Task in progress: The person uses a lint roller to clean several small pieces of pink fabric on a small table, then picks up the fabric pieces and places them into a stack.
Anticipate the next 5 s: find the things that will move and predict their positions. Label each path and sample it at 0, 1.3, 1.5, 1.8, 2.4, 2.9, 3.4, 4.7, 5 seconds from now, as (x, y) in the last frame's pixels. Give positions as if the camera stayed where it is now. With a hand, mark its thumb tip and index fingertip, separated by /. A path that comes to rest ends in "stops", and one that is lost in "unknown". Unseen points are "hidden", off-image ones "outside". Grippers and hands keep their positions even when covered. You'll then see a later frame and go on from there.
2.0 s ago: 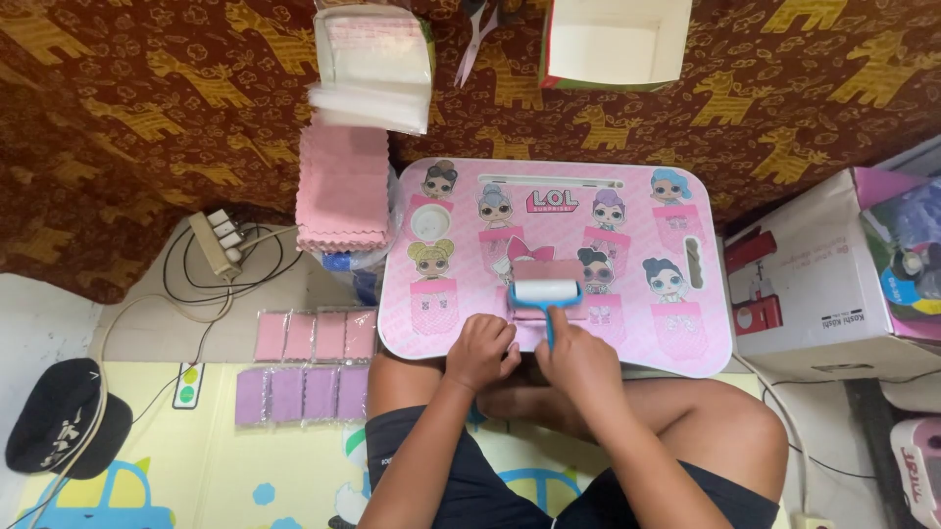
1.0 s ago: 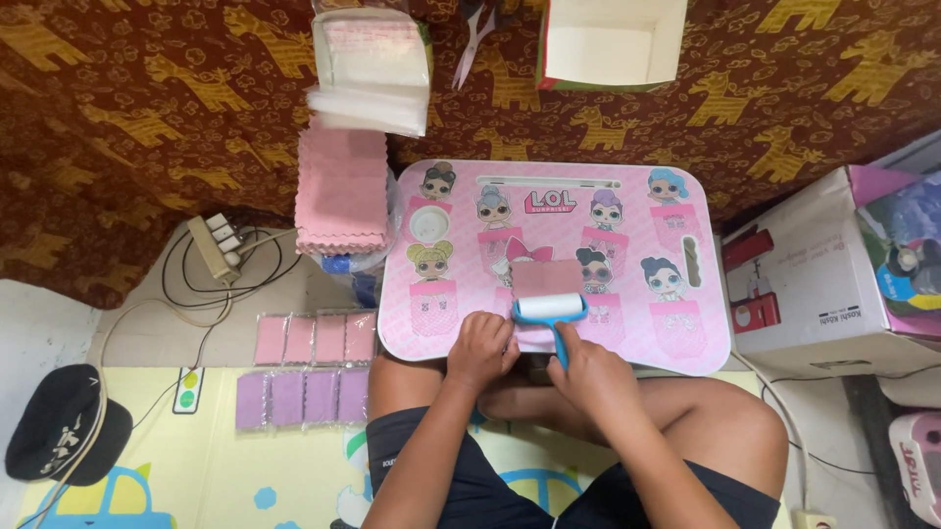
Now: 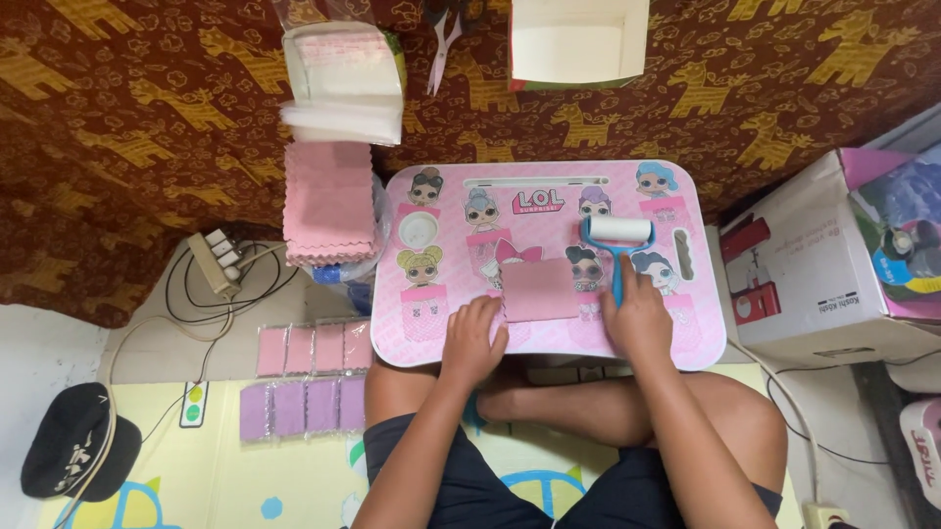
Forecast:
blue lint roller: (617, 244) (618, 245) (618, 245) (618, 245) (618, 245) (618, 245) (618, 245) (619, 243) (556, 268)
pink cloth with scalloped edges: (540, 289) (536, 315) (534, 314) (535, 311) (537, 309) stops
left hand: (501, 326)/(500, 302) (509, 357)/(509, 347) (514, 361)/(511, 339) (513, 347)/(519, 331) (517, 342)/(526, 317) (514, 334)/(527, 325) (518, 314)/(505, 318) (516, 328)/(517, 303) (512, 324)/(516, 307)
right hand: (608, 290)/(624, 259) (563, 359)/(557, 335) (560, 343)/(561, 335) (561, 339)/(563, 330) (567, 328)/(557, 321) (559, 331)/(551, 321) (564, 305)/(569, 314) (603, 288)/(627, 259) (608, 288)/(585, 264)

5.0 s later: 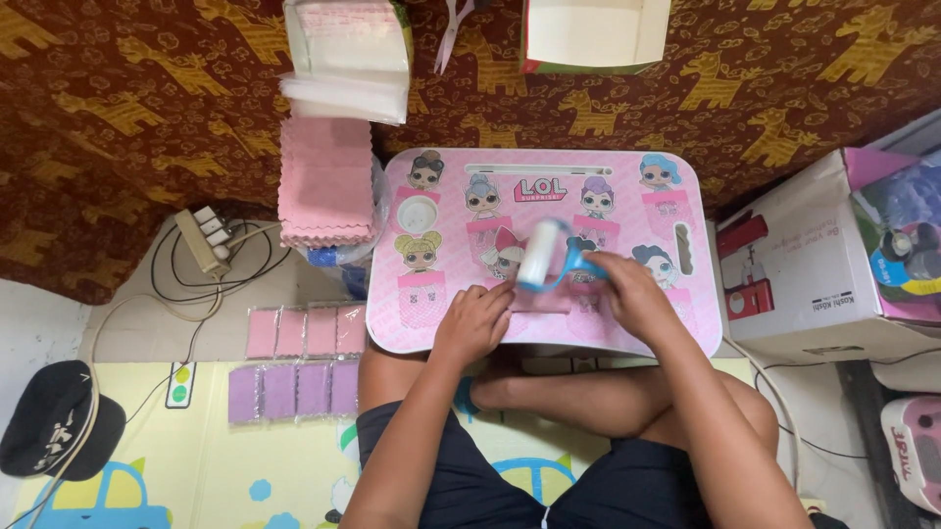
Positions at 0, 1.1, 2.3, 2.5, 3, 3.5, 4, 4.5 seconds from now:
blue lint roller: (556, 259) (523, 287) (532, 288) (535, 288) (565, 290) (562, 291) (535, 292) (619, 255)
left hand: (509, 314)/(513, 297) (487, 302)/(494, 295) (491, 307)/(498, 286) (494, 309)/(501, 288) (499, 312)/(508, 292) (503, 315)/(513, 297) (499, 313)/(504, 286) (507, 321)/(513, 297)
right hand: (607, 281)/(586, 256) (575, 292)/(547, 282) (585, 293)/(555, 283) (586, 293)/(554, 283) (617, 295)/(589, 285) (614, 299)/(587, 287) (589, 300)/(559, 288) (649, 298)/(644, 263)

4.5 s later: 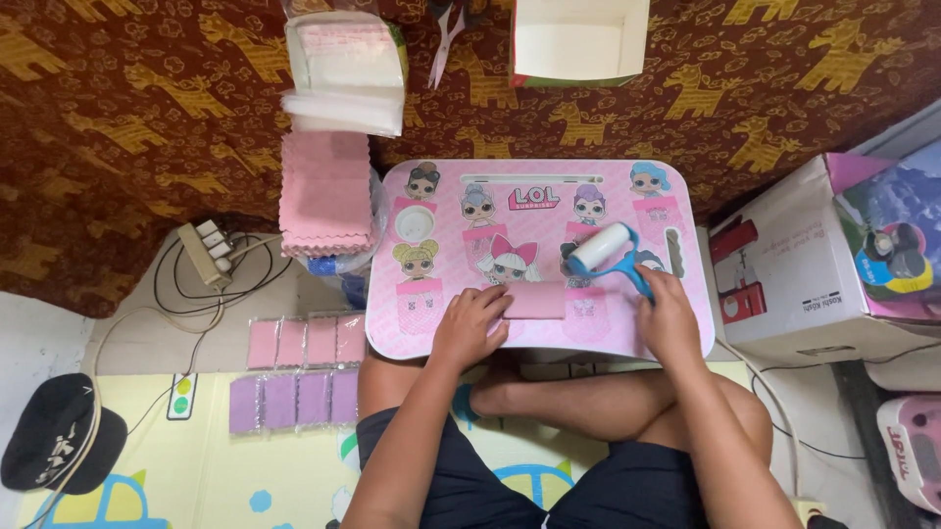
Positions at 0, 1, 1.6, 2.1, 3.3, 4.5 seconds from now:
blue lint roller: (613, 259) (618, 260) (618, 260) (608, 261) (522, 290) (578, 290)
left hand: (505, 325)/(511, 302) (501, 315)/(502, 298) (508, 320)/(508, 302) (508, 316)/(513, 303) (488, 308)/(493, 302) (497, 315)/(509, 300)
right hand: (644, 301)/(637, 266) (554, 299)/(549, 287) (561, 300)/(562, 284) (648, 288)/(638, 264) (571, 297)/(543, 283) (629, 299)/(603, 282)

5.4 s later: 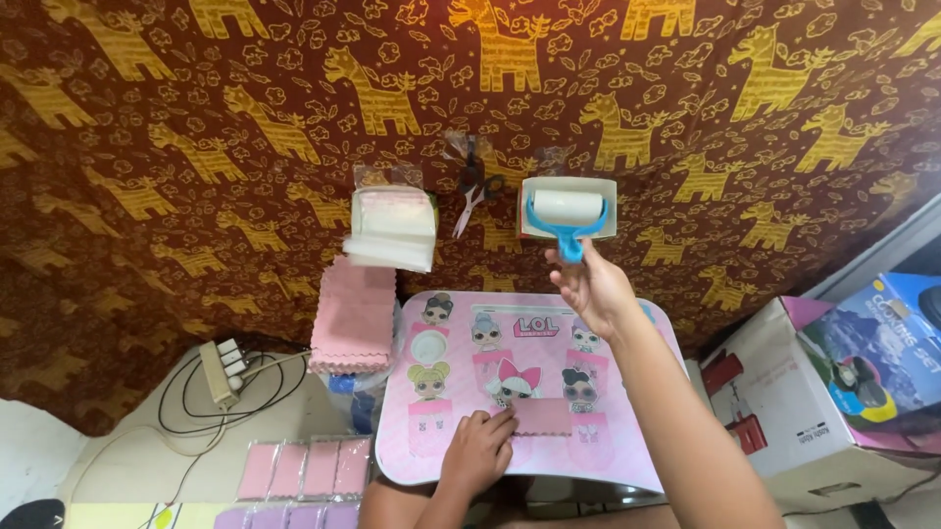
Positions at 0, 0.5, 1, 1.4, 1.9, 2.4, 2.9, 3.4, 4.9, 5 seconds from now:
clear plastic sleeve: hidden hidden hidden hidden (412, 278) (469, 399) (486, 426) (486, 418) (487, 429) (488, 428)
left hand: (507, 441)/(516, 418) (508, 441)/(514, 416) (411, 299)/(424, 290) (381, 274)/(391, 256) (396, 281)/(409, 273) (469, 415)/(470, 415) (479, 414)/(481, 410) (482, 411)/(488, 399) (477, 415)/(491, 394) (482, 416)/(496, 395)
right hand: (583, 237)/(556, 247) (597, 416)/(598, 399) (598, 420)/(599, 402) (598, 419)/(600, 401) (596, 415)/(600, 400) (593, 413)/(598, 401) (595, 413)/(598, 400) (595, 413)/(598, 399) (542, 425)/(537, 388) (543, 431)/(538, 388)

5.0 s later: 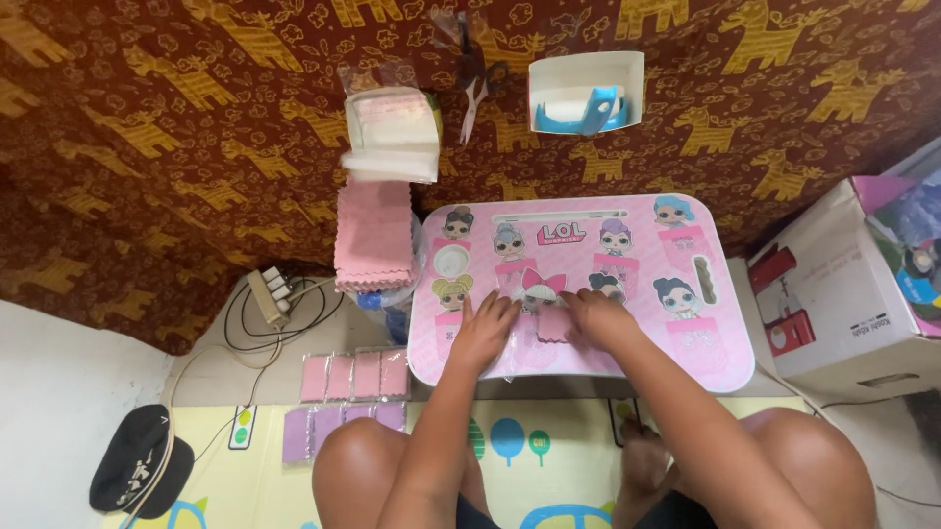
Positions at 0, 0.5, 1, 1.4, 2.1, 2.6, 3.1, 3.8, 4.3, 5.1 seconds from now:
pink cloth with scalloped edges: (557, 323) (585, 310) (590, 251) (586, 255) (581, 259) (582, 266) (584, 270) (604, 230) (566, 261) (575, 250)
clear plastic sleeve: (513, 336) (527, 329) (525, 304) (544, 281) (549, 281) (549, 297) (549, 302) (548, 298) (551, 304) (559, 304)
left hand: (507, 325)/(520, 304) (520, 314)/(521, 312) (527, 289)/(528, 292) (553, 271)/(555, 279) (542, 276)/(536, 226) (544, 283)/(566, 262) (544, 291)/(551, 279) (542, 291)/(541, 285) (542, 284)/(541, 279) (544, 274)/(546, 266)
right hand: (569, 336)/(563, 296) (592, 304)/(583, 305) (614, 266)/(587, 254) (576, 270)/(585, 267) (596, 269)/(590, 272) (593, 276)/(591, 282) (595, 279)/(597, 285) (616, 260)/(604, 239) (592, 279)/(572, 272) (603, 269)/(584, 264)

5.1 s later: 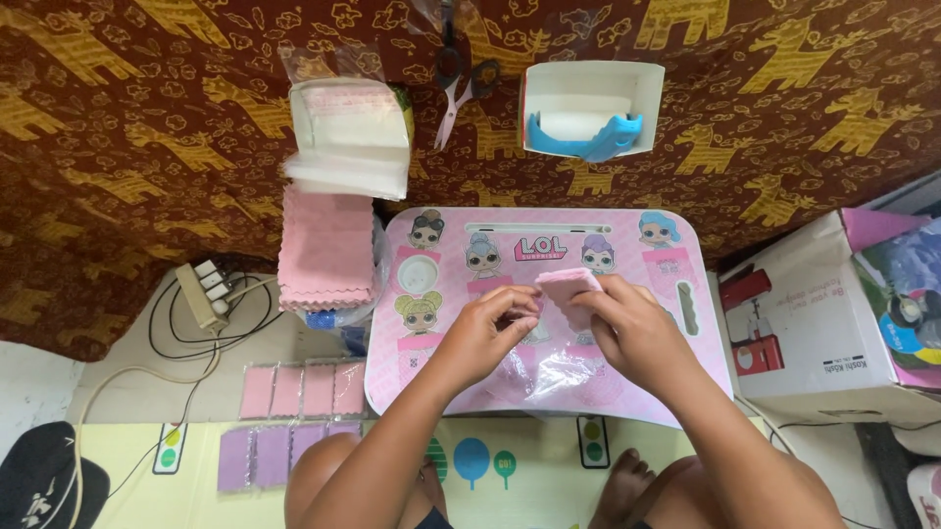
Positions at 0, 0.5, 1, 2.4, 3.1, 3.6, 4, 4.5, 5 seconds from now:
pink cloth with scalloped edges: (569, 292) (565, 299) (562, 305) (555, 314) (560, 316) (560, 319) (552, 331) (556, 322) (567, 305)
clear plastic sleeve: (550, 360) (550, 361) (548, 361) (556, 333) (558, 325) (560, 311) (552, 301) (557, 290) (566, 276)
left hand: (534, 323)/(536, 313) (531, 320)/(536, 313) (536, 322)/(536, 304) (548, 323)/(561, 305) (540, 316)/(556, 288) (538, 319)/(551, 286) (518, 298)/(525, 260) (518, 295)/(532, 279) (523, 315)/(524, 298)
right hand: (598, 315)/(578, 310) (592, 316)/(578, 319) (590, 325)/(580, 329) (580, 319)/(560, 284) (587, 312)/(617, 242) (599, 301)/(613, 247) (580, 316)/(591, 255) (593, 299)/(598, 256) (617, 284)/(611, 268)

